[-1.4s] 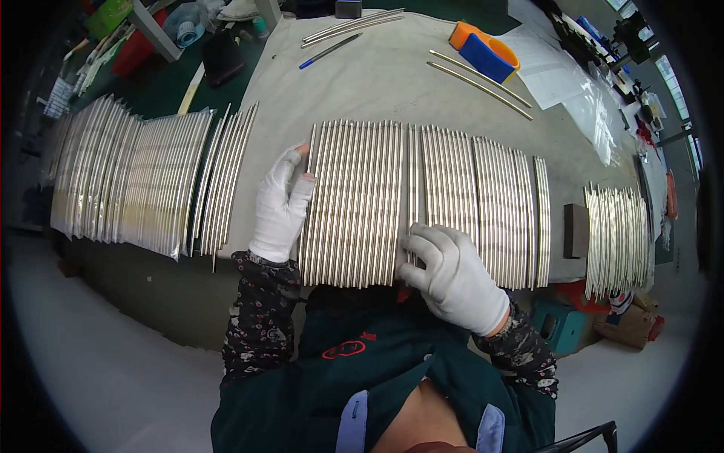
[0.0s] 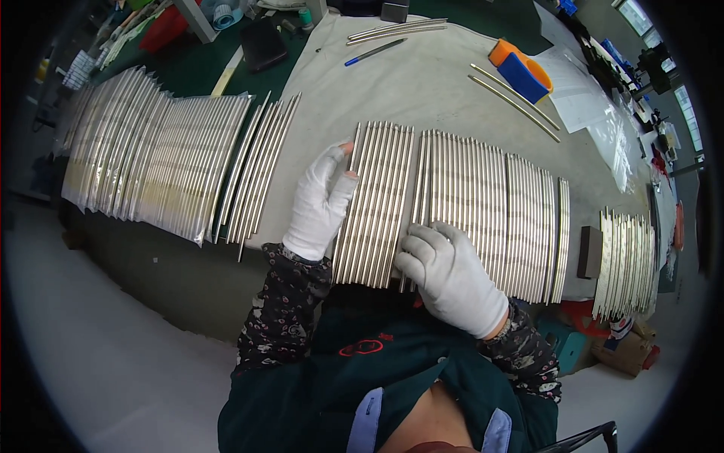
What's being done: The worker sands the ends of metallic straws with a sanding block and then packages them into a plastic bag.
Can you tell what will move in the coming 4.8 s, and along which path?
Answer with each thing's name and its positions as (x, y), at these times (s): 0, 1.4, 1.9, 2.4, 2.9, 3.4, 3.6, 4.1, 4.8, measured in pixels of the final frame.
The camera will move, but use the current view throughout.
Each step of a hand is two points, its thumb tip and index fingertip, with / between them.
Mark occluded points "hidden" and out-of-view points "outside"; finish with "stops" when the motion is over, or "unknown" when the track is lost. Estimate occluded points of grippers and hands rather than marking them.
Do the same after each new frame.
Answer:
bundle of metal straws: (405, 207) (413, 204) (417, 200) (418, 198) (420, 199) (415, 199) (417, 200) (405, 205) (403, 201)
small bunch of metal straws: (266, 170) (266, 170) (266, 170) (272, 159) (284, 162) (297, 162) (312, 166) (345, 199) (336, 190)
left hand: (357, 171)/(348, 145) (345, 165)/(346, 144) (340, 172)/(338, 150) (272, 210)/(258, 208) (261, 204)/(246, 205) (309, 205)/(284, 181) (318, 215)/(300, 187) (332, 310)/(337, 242) (333, 285)/(330, 243)
right hand: (414, 276)/(404, 257) (382, 262)/(371, 241) (359, 262)/(353, 239) (364, 257)/(361, 237) (364, 257)/(361, 235) (361, 261)/(359, 236) (362, 262)/(360, 236) (367, 317)/(363, 261) (345, 294)/(339, 248)

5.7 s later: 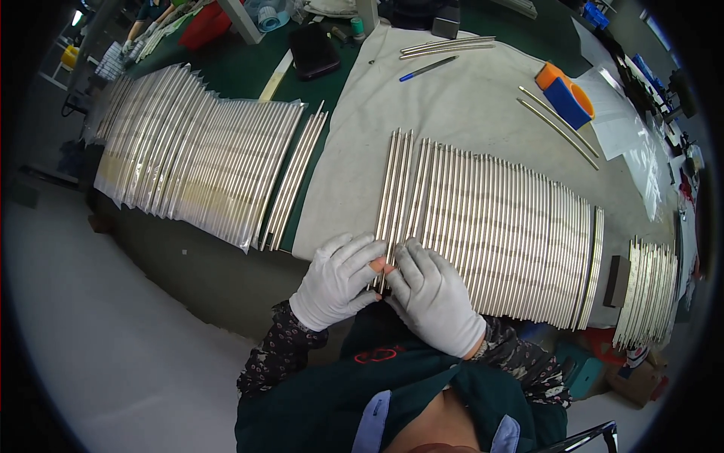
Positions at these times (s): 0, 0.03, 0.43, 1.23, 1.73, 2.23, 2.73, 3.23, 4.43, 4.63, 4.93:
bundle of metal straws: (452, 222) (452, 222) (450, 223) (438, 222) (439, 225) (436, 222) (447, 223) (445, 223) stops
left hand: (381, 298)/(384, 259) (382, 298)/(384, 259) (380, 296)/(379, 257) (391, 310)/(403, 250) (389, 311)/(399, 245) (373, 234)/(371, 174) (373, 239)/(358, 178) stops
right hand: (397, 294)/(395, 265) (397, 293)/(394, 265) (389, 290)/(388, 262) (416, 314)/(428, 254) (522, 293)/(554, 247) (513, 291)/(546, 249) (561, 302)/(591, 275) (534, 322)/(568, 282) (515, 332)/(544, 284) (514, 333)/(539, 292) (512, 332)/(537, 290)

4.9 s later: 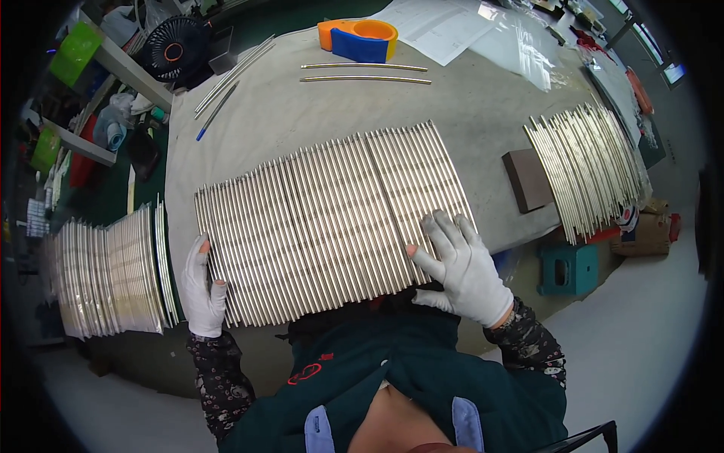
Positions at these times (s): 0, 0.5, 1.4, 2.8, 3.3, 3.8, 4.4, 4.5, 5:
bundle of metal straws: (267, 239) (267, 239) (267, 239) (267, 239) (267, 239) (267, 239) (279, 239) (279, 240) (277, 278)
clear plastic bag: (515, 50) (515, 50) (515, 50) (516, 47) (515, 47) (506, 53) (497, 82) stops
right hand: (416, 300)/(413, 248) (419, 300)/(413, 248) (418, 297)/(416, 254) (499, 74)/(500, 76) (495, 75)/(496, 79) (521, 90)/(518, 90) (263, 209)/(269, 159) (260, 209)/(272, 166) (289, 252)/(290, 195)

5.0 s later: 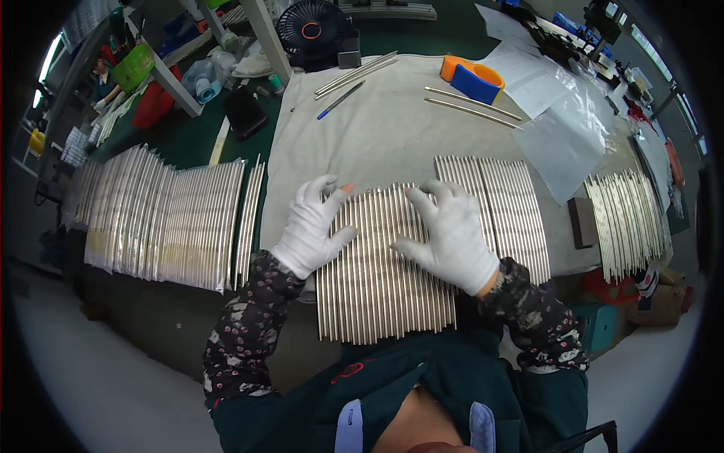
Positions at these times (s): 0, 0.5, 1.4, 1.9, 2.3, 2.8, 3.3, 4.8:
bundle of metal straws: (382, 264) (387, 263) (410, 135) (428, 177) (440, 177) (439, 177) (445, 170) (439, 174)
brown sanding block: (583, 222) (583, 222) (583, 222) (583, 222) (583, 222) (578, 213) (506, 83) (502, 185)
left hand: (349, 235)/(351, 190) (367, 292)/(396, 285) (427, 159)/(430, 118) (439, 202)/(435, 159) (462, 167)/(445, 131) (457, 162)/(441, 122) (462, 149)/(453, 112) (462, 160)/(445, 121)
right hand: (400, 243)/(416, 192) (407, 316)/(392, 301) (382, 140)/(389, 80) (402, 193)/(403, 131) (478, 186)/(487, 119) (560, 222)/(584, 203) (480, 116)/(480, 75) (467, 169)/(476, 131)

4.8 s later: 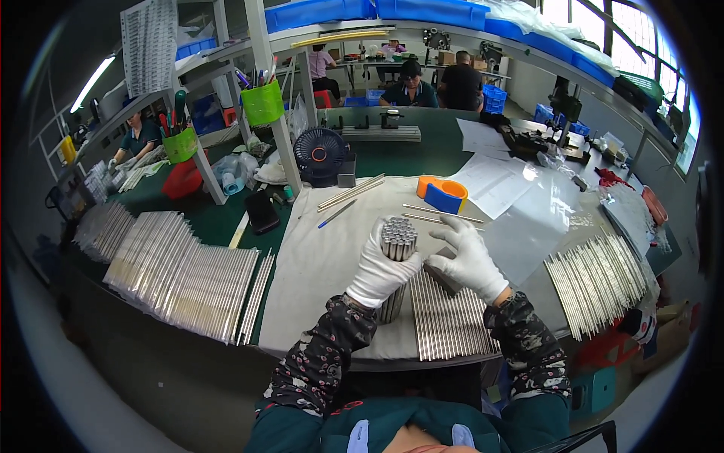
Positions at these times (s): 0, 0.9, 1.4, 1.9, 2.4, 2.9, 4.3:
left hand: (418, 255)/(405, 227) (413, 255)/(401, 237) (410, 252)/(397, 235) (409, 253)/(399, 236) (406, 253)/(400, 238) (398, 254)/(394, 237) (397, 257)/(396, 240)
right hand: (426, 263)/(435, 233) (404, 252)/(406, 230) (406, 246)/(412, 230) (400, 247)/(399, 227) (402, 247)/(403, 227) (401, 244)/(400, 221) (389, 247)/(386, 230)

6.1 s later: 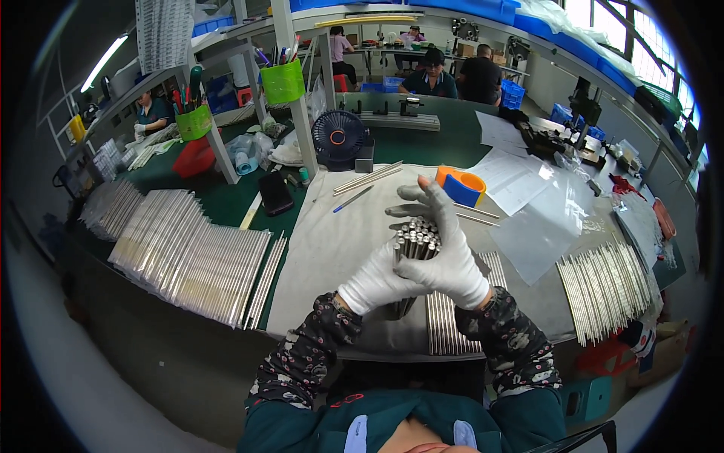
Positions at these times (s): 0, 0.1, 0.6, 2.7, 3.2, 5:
bundle of metal straws: (412, 260) (411, 260) (401, 259) (384, 322) (405, 247) (400, 248)
brown sanding block: (480, 266) (480, 266) (480, 266) (480, 266) (480, 266) (427, 171)
left hand: (430, 277)/(428, 243) (431, 281)/(429, 248) (428, 249)/(411, 215) (379, 280)/(399, 301) (423, 246)/(415, 219) (419, 243)/(414, 213)
right hand: (402, 253)/(410, 187) (394, 259)/(411, 180) (396, 268)/(408, 184) (366, 338)/(360, 316) (389, 301)/(381, 295) (426, 194)/(426, 164)

